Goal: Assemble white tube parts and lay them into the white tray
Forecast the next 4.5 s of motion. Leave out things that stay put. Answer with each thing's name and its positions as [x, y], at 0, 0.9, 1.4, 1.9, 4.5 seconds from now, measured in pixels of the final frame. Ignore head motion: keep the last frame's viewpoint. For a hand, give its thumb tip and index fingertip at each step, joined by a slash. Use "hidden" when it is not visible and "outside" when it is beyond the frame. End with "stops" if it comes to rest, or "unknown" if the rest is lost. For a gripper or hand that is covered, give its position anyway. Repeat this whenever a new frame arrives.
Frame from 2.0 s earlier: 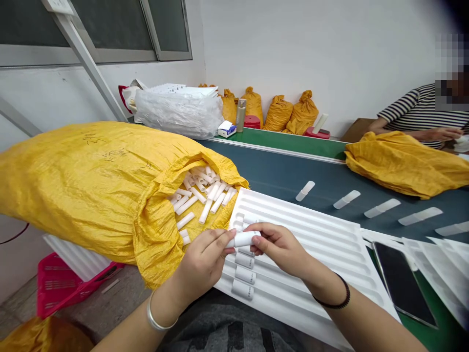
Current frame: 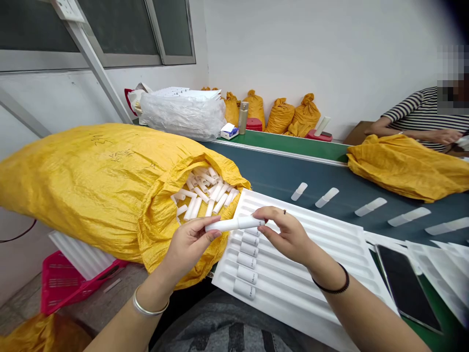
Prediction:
white tube cap: [250, 222] [283, 181] [329, 194] stops
white tube body: [222, 226] [277, 186] [320, 202] stops
white tube cap: [251, 231] [251, 231] [252, 230] [249, 226] [292, 181]
white tube body: hidden hidden [201, 225] [214, 227] [286, 191]
left hand: [219, 232]/[219, 218] [183, 235]/[186, 235] [198, 228]/[198, 227] [213, 229]/[215, 219] [193, 220]/[197, 225]
right hand: [262, 227]/[255, 216] [275, 190]/[277, 189] [259, 229]/[257, 229] [255, 231]/[252, 223] [252, 243]/[250, 245]

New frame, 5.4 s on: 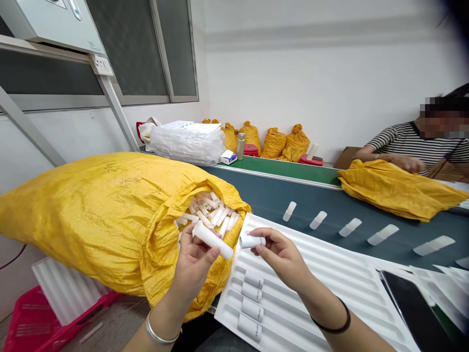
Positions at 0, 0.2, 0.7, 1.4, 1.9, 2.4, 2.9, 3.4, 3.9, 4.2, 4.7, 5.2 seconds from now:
white tube cap: [252, 241] [248, 243] [235, 246] [220, 251] [276, 205] [277, 211] stops
white tube body: [213, 241] [213, 240] [198, 254] [195, 250] [272, 212] [272, 219] stops
white tube cap: [254, 280] [254, 280] [254, 280] [254, 280] [254, 280] [251, 278] [248, 249] [250, 249] [246, 250] [244, 247] [236, 239] [238, 249]
white tube body: hidden hidden hidden hidden hidden [207, 242] [208, 254] [210, 261] [216, 251] [220, 241] [216, 234] [218, 247]
left hand: [217, 245]/[206, 226] [216, 243]/[205, 224] [218, 261]/[221, 245] [219, 269]/[229, 254] [179, 237]/[179, 233] [215, 247]/[220, 238] [216, 252]/[212, 236] [226, 268]/[229, 253] [222, 263]/[231, 249] [222, 265]/[235, 250] [235, 269]/[237, 253] [236, 271]/[239, 258]
right hand: [256, 245]/[251, 234] [255, 248]/[250, 236] [259, 248]/[252, 237] [247, 265]/[240, 257] [272, 211]/[276, 213] [259, 280]/[259, 283] [255, 257]/[249, 243] [265, 254]/[254, 243] [257, 251]/[249, 245] [255, 248]/[249, 251] [259, 261]/[249, 250] [258, 260]/[251, 251]

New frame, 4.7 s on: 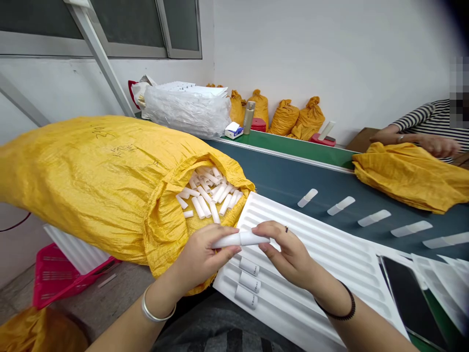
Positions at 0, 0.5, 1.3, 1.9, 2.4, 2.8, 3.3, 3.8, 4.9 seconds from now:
white tube cap: hidden hidden [285, 193] [338, 203] stops
white tube body: hidden hidden [277, 189] [327, 210] stops
white tube cap: [249, 266] [249, 266] [249, 266] [248, 265] [258, 232] [257, 237] [254, 243] hidden [306, 193]
white tube body: hidden hidden [196, 206] [214, 214] [229, 235] [230, 240] [235, 246] hidden [298, 200]
white tube cap: [250, 282] [250, 282] [250, 282] [250, 282] [250, 282] [250, 282] [250, 282] [250, 282] [260, 240]
left hand: [236, 249]/[239, 233] [237, 253]/[242, 240] [197, 215]/[200, 208] [212, 217]/[211, 209] [225, 241]/[229, 229] [230, 246]/[238, 230] [239, 251]/[247, 228] [192, 210]/[199, 207] [232, 244]/[238, 229]
right hand: [263, 244]/[254, 233] [262, 243]/[255, 234] [275, 195]/[274, 190] [254, 258]/[256, 261] [261, 238]/[253, 224] [265, 241]/[258, 229] [253, 246]/[248, 235] unknown

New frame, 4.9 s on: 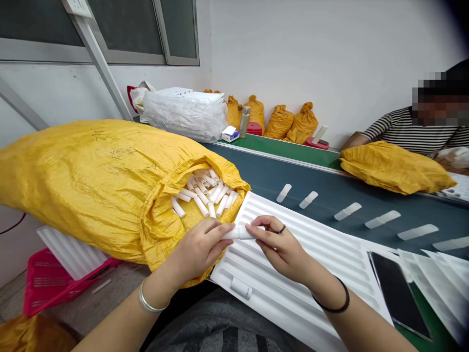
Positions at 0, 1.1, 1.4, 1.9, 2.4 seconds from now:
white tube cap: [251, 232] [246, 214] [271, 182] stops
white tube body: [230, 234] [228, 212] [267, 190] stops
white tube cap: [241, 287] [241, 287] [241, 287] [239, 285] [253, 227]
white tube body: hidden hidden hidden [213, 213] [224, 229]
left hand: [227, 240]/[233, 226] [218, 236]/[219, 209] [195, 208]/[202, 207] [213, 217]/[214, 210] [220, 235]/[219, 224]
right hand: [261, 239]/[247, 227] [250, 220]/[249, 213] [266, 189]/[269, 190] [243, 293]/[243, 284] [259, 234]/[253, 225]

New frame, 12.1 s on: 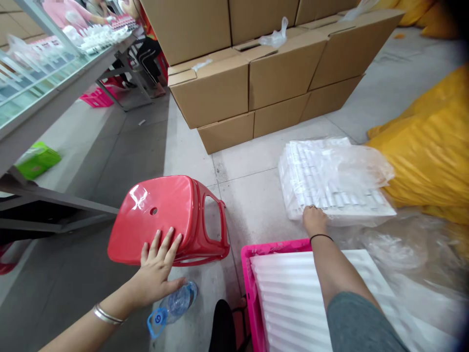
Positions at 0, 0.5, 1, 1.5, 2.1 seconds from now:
plastic-wrapped stack of filled trays: [333, 181] [333, 179] [331, 180] [329, 181] [283, 192]
right hand: [302, 212]/[306, 211] [329, 200]/[346, 195] unknown

